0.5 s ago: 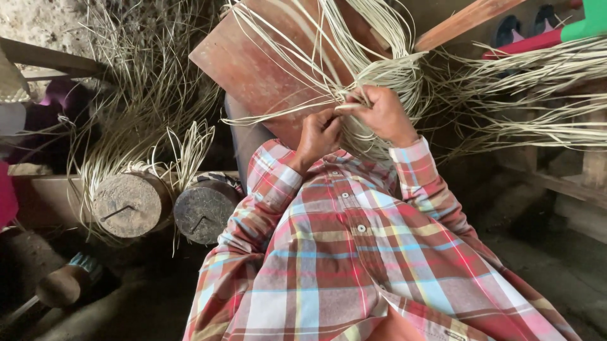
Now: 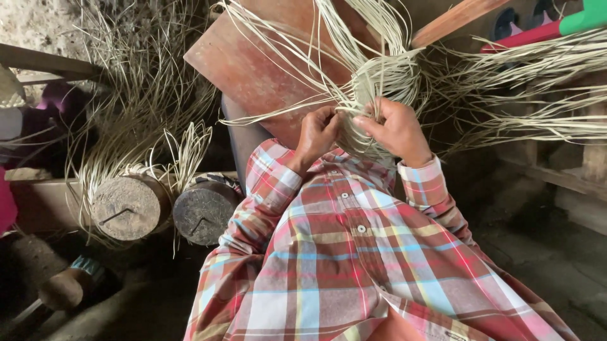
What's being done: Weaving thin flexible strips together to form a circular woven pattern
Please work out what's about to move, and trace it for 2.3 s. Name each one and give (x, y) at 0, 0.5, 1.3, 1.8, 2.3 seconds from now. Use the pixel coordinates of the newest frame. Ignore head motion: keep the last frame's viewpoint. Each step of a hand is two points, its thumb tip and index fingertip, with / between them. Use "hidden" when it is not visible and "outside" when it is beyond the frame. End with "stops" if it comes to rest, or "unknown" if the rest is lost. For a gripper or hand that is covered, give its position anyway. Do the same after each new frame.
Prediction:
partly woven straw piece with long loose strands: (365, 92) (365, 90) (363, 87) (367, 96) (334, 68)
left hand: (343, 116)/(346, 121) (347, 113)/(344, 115) (346, 118)/(347, 121) (347, 118)/(349, 118) (328, 110)/(328, 105)
right hand: (356, 123)/(366, 123) (351, 115)/(356, 122) (333, 107)/(339, 98) (357, 127)/(364, 122) (351, 102)/(345, 87)

